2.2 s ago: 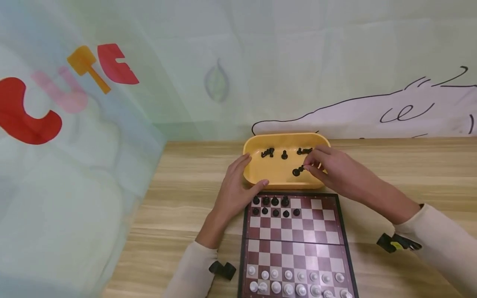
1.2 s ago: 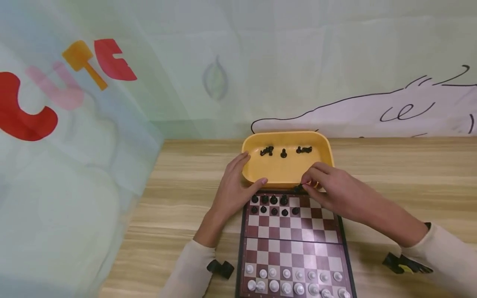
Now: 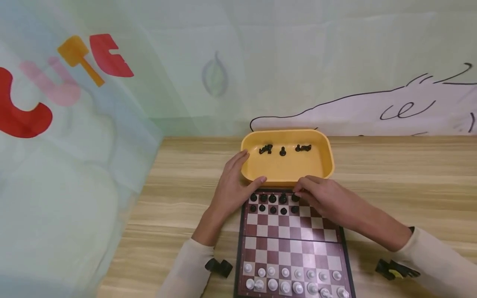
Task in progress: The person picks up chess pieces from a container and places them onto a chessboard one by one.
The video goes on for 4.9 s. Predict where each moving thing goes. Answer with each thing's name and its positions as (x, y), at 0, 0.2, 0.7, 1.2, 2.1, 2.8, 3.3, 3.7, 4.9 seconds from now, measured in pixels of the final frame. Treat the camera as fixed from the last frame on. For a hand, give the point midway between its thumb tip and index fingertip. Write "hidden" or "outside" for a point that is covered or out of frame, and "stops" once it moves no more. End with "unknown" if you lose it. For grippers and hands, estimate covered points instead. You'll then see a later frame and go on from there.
right hand: (287, 193) (286, 194) (285, 196) (286, 197) (283, 195) (285, 194) (292, 172) (295, 160) (279, 149)

